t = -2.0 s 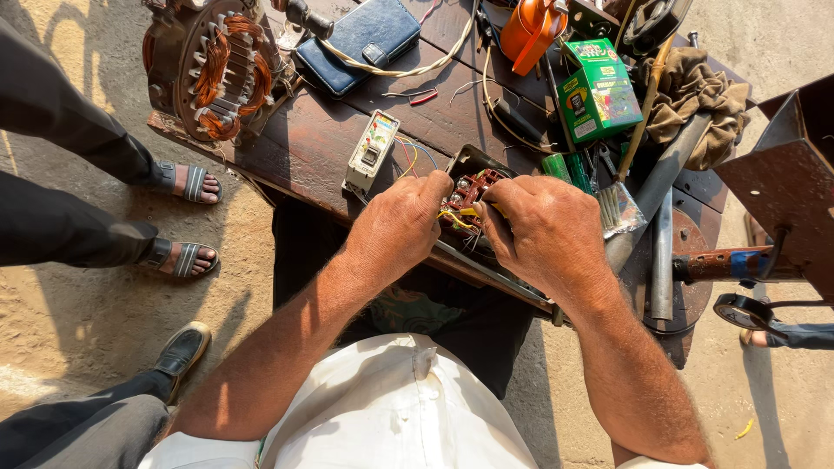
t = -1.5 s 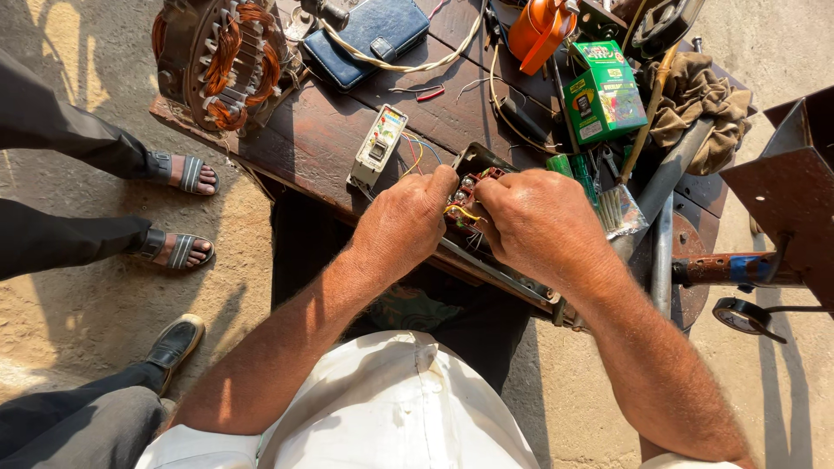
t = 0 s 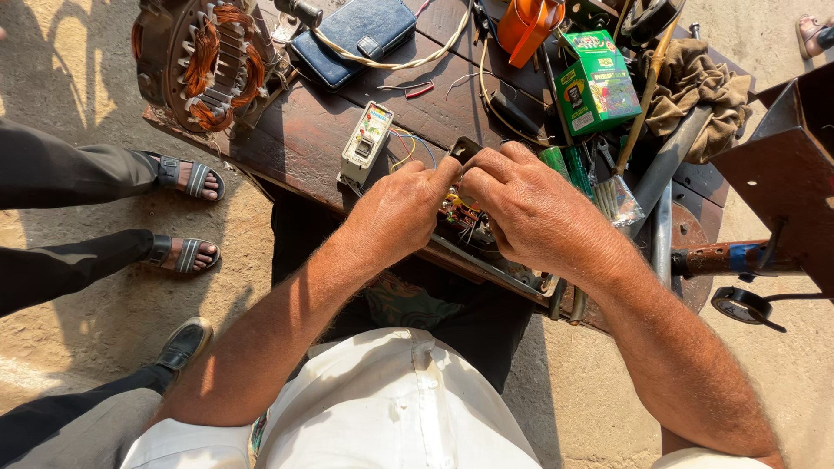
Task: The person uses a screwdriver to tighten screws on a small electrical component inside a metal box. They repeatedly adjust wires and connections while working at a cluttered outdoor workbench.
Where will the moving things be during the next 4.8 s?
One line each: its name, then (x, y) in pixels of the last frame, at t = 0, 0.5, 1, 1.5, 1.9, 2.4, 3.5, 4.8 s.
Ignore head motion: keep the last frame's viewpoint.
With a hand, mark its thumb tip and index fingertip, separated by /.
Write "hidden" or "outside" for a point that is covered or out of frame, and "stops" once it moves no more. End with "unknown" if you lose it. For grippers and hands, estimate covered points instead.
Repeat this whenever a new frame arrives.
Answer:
small yellow screwdriver: (453, 197) (454, 197) (455, 198) hidden hidden hidden (470, 195) (532, 161)
short yellow wire: (459, 208) (462, 208) (458, 209) (453, 210) (457, 215) (456, 219) (439, 228) (411, 187)
left hand: (430, 205)/(450, 169) (432, 206)/(454, 164) (432, 206)/(452, 168) (436, 202)/(456, 164) (436, 203)/(458, 160) (436, 206)/(463, 153) (422, 194)/(463, 139) (444, 180)/(450, 159)
right hand: (496, 217)/(461, 184) (493, 216)/(464, 187) (481, 202)/(461, 178) (480, 212)/(458, 188) (477, 223)/(452, 197) (475, 217)/(461, 193) (466, 202)/(484, 185) (518, 158)/(541, 157)

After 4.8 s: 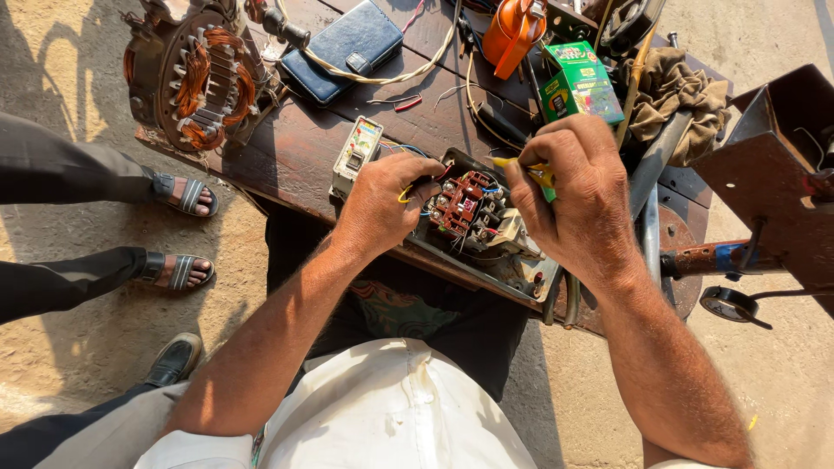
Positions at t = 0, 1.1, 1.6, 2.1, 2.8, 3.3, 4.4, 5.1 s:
small yellow screwdriver: (524, 168) hidden (610, 151) hidden hidden hidden (578, 117) hidden
short yellow wire: (405, 195) (408, 199) (366, 160) (398, 118) (361, 213) (368, 211) (371, 188) (423, 180)
thin red wire: (446, 168) (456, 177) (465, 141) (453, 135) (419, 200) (417, 190) (436, 133) (439, 132)
left hand: (437, 188)/(443, 167) (435, 198)/(438, 180) (415, 178)/(398, 146) (397, 150)/(407, 139) (403, 217)/(406, 206) (411, 211)/(409, 209) (385, 205)/(387, 187) (410, 196)/(409, 185)
right hand: (510, 166)/(532, 164) (480, 177)/(486, 170) (500, 141)/(508, 140) (487, 123)/(497, 126) (449, 179)/(441, 170) (420, 176)/(419, 142) (477, 110)/(466, 106) (461, 194)/(449, 164)

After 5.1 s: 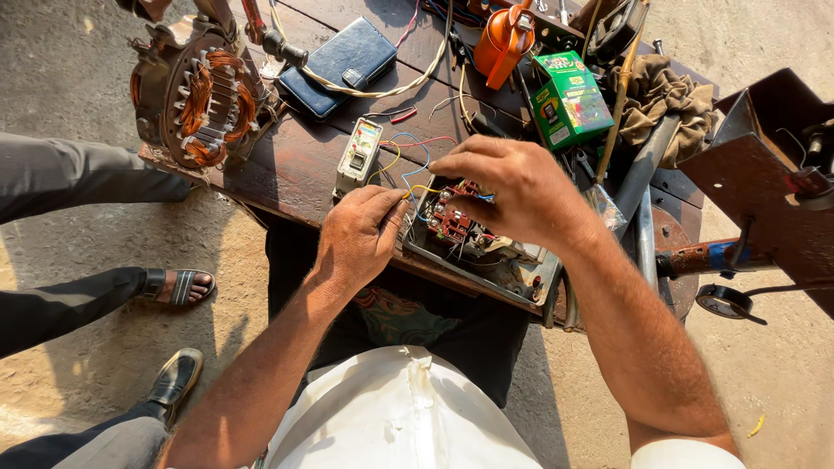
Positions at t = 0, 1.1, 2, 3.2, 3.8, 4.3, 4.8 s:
small yellow screwdriver: hidden hidden (541, 155) (463, 197) (458, 200) (462, 200) (455, 202)
left hand: (405, 205)/(405, 194) (430, 202)/(426, 192) (412, 213)/(415, 206) (430, 208)/(420, 203) stops
right hand: (455, 201)/(442, 173) (464, 190)/(470, 174) (531, 168)/(501, 131) (491, 165)/(463, 165) (486, 187)/(465, 175) (492, 190)/(472, 176) (477, 194)/(453, 186)

